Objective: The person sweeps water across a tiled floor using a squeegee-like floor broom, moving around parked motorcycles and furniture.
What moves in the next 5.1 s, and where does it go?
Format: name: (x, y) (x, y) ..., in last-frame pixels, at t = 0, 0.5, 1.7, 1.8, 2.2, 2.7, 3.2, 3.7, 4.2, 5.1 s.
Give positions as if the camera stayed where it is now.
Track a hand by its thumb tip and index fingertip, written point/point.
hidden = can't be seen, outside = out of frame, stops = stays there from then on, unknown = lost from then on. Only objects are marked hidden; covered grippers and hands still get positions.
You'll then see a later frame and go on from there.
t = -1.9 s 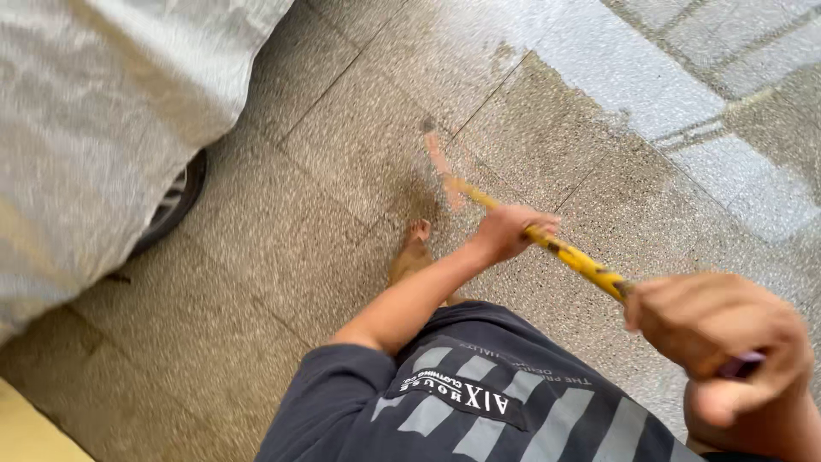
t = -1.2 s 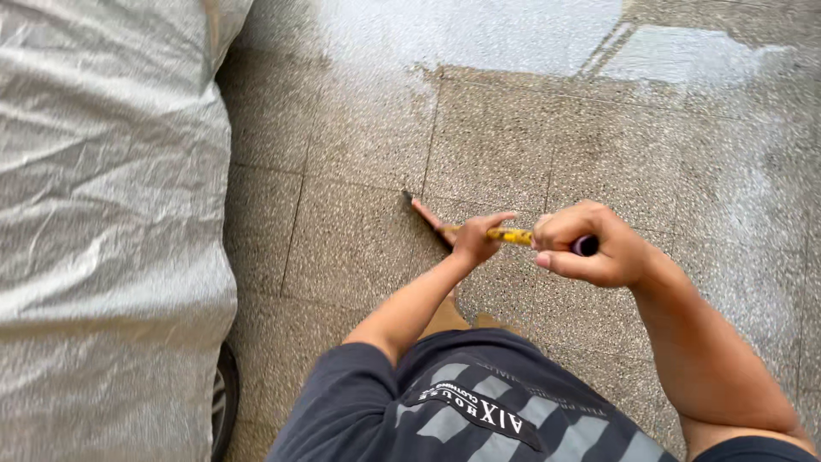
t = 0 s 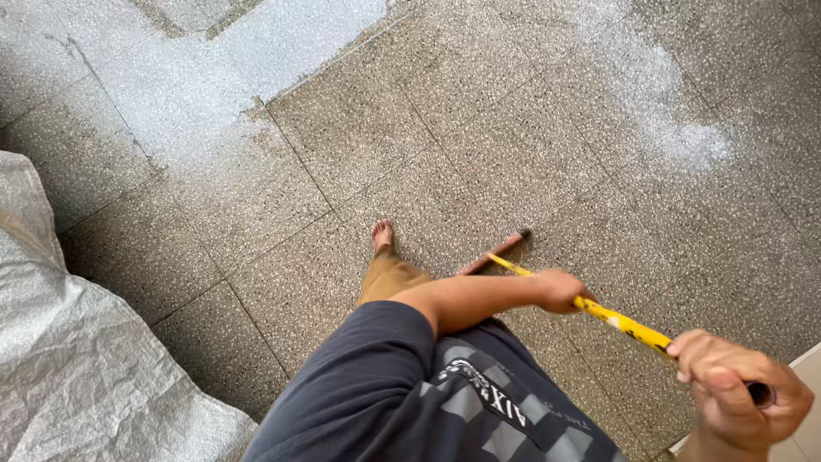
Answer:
yellow-handled floor squeegee: (580, 302) (379, 130) (335, 41) (337, 18) (593, 54) (495, 38) outside outside outside outside
left hand: (579, 312)/(595, 305) (398, 158)/(416, 146) (367, 84)/(365, 60) (375, 71)/(375, 50) (618, 106)/(632, 97) (513, 90)/(522, 82) outside outside outside outside
right hand: (715, 364)/(712, 378) (426, 154)/(429, 166) (382, 91)/(387, 97) (393, 70)/(397, 76) outside (598, 20)/(596, 23) outside outside outside outside

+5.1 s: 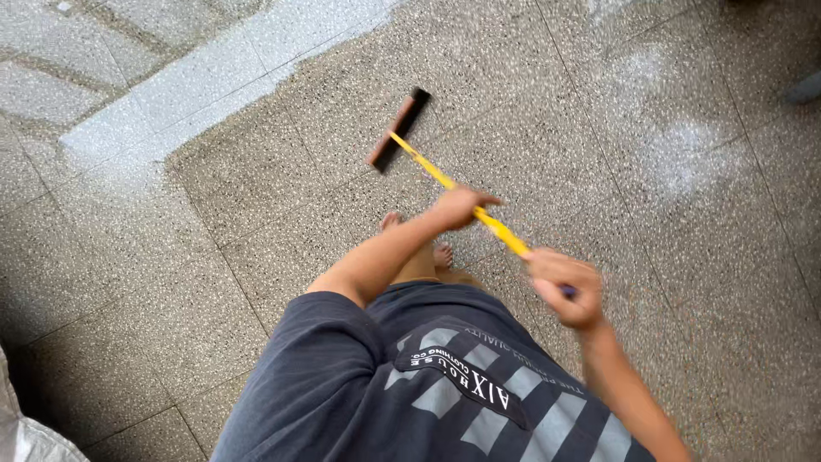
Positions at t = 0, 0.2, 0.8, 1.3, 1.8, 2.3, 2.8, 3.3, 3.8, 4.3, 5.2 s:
yellow-handled floor squeegee: (467, 201) (398, 138) (589, 113) outside outside outside outside outside outside outside outside
left hand: (479, 214)/(498, 204) (427, 165)/(438, 153) (606, 157)/(632, 144) (422, 45)/(438, 35) outside outside outside outside outside outside outside
right hand: (542, 283)/(538, 287) (474, 226)/(480, 236) (662, 85)/(669, 98) (469, 38)/(475, 47) outside outside outside outside outside outside outside

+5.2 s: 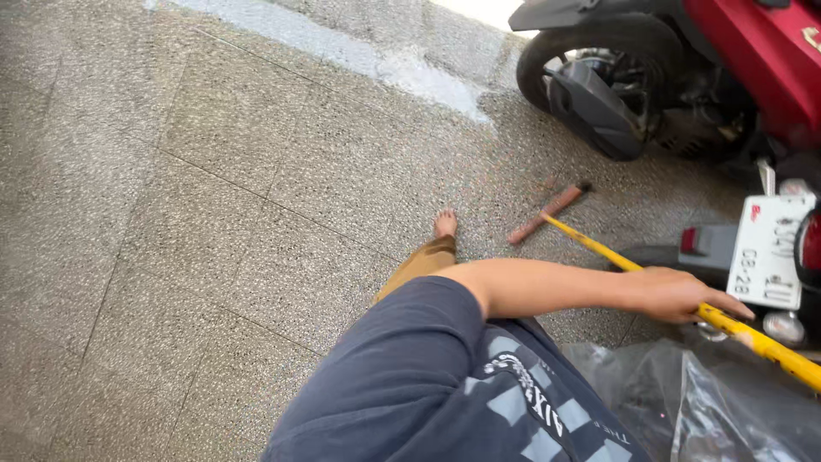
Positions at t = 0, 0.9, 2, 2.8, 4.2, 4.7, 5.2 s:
yellow-handled floor squeegee: (680, 298) (517, 32) outside (350, 37) outside outside outside
left hand: (704, 321)/(753, 315) (529, 68)/(530, 57) outside (376, 52)/(355, 26) outside (275, 3)/outside outside
right hand: (724, 331)/(712, 345) (646, 63)/(631, 76) outside outside outside outside outside

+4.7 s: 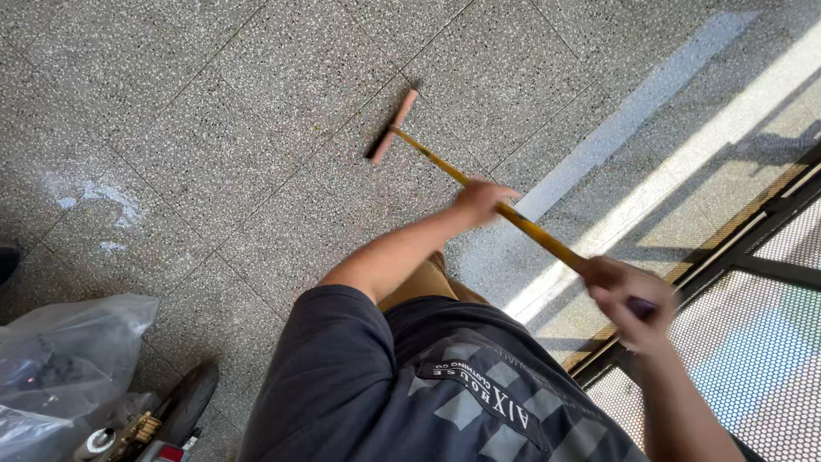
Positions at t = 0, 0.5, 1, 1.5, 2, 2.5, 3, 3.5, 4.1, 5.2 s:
yellow-handled floor squeegee: (498, 205) (601, 251) (349, 99) (671, 209) (788, 211) (451, 3) (688, 76) outside outside (744, 210)
left hand: (497, 211)/(515, 198) (603, 262)/(640, 247) (383, 129)/(376, 82) (677, 229)/(683, 230) (788, 224)/(795, 218) (466, 40)/(477, 25) (692, 123)/(705, 127) (639, 26)/(666, 8) (585, 48)/(603, 36) (696, 238)/(725, 230)
right hand: (603, 301)/(609, 316) (672, 385)/(717, 381) (416, 165)/(436, 172) outside outside (532, 51)/(553, 59) outside outside (657, 28)/(666, 50) outside

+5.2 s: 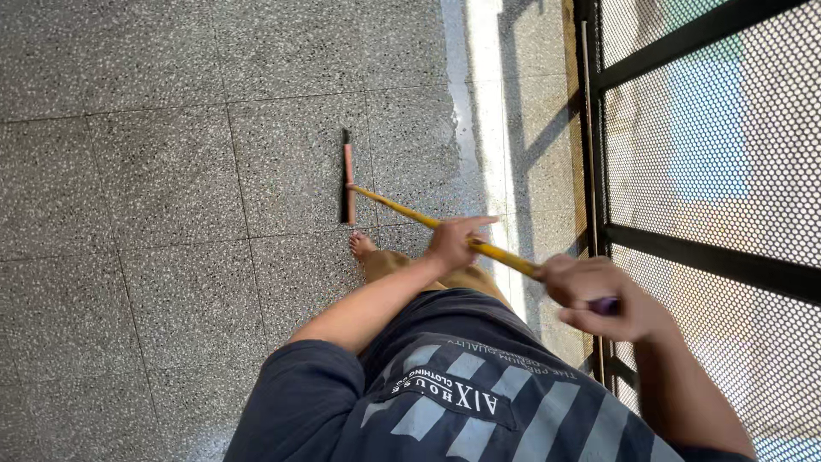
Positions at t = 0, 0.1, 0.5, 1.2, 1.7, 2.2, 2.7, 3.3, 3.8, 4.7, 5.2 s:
yellow-handled floor squeegee: (467, 240) (536, 251) (636, 246) (474, 138) (699, 174) (595, 175) (708, 379) outside outside (528, 187) (601, 83)
left hand: (488, 238)/(497, 217) (557, 256)/(563, 227) (646, 242)/(665, 235) (487, 176)/(498, 158) (681, 205)/(701, 202) (555, 205)/(577, 206) (663, 377)/(686, 385) (609, 449)/outside outside (526, 192)/(542, 184) (610, 94)/(616, 85)
right hand: (563, 316)/(592, 319) (647, 356)/(685, 355) (703, 339)/(743, 344) (567, 194)/(582, 215) (781, 202)/(808, 235) (670, 274)/(667, 299) outside outside outside (649, 223)/(676, 239) (600, 150)/(633, 137)

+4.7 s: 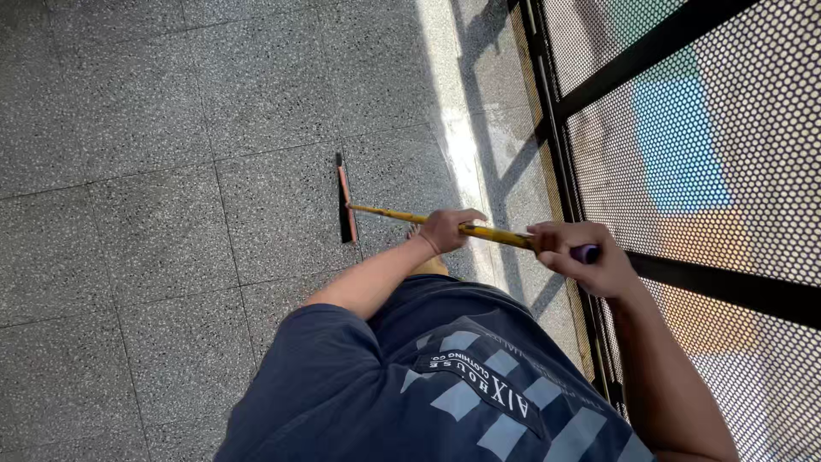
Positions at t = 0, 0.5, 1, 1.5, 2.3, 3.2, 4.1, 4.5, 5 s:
yellow-handled floor squeegee: (457, 227) (509, 129) (378, 131) (468, 18) outside outside outside outside outside
left hand: (470, 228)/(484, 220) (532, 134)/(537, 126) (402, 138)/(403, 127) (485, 53)/(499, 26) (347, 27)/(345, 1) outside outside outside outside
right hand: (540, 259)/(569, 271) (499, 194)/(522, 182) (484, 91)/(512, 99) outside outside outside outside outside outside

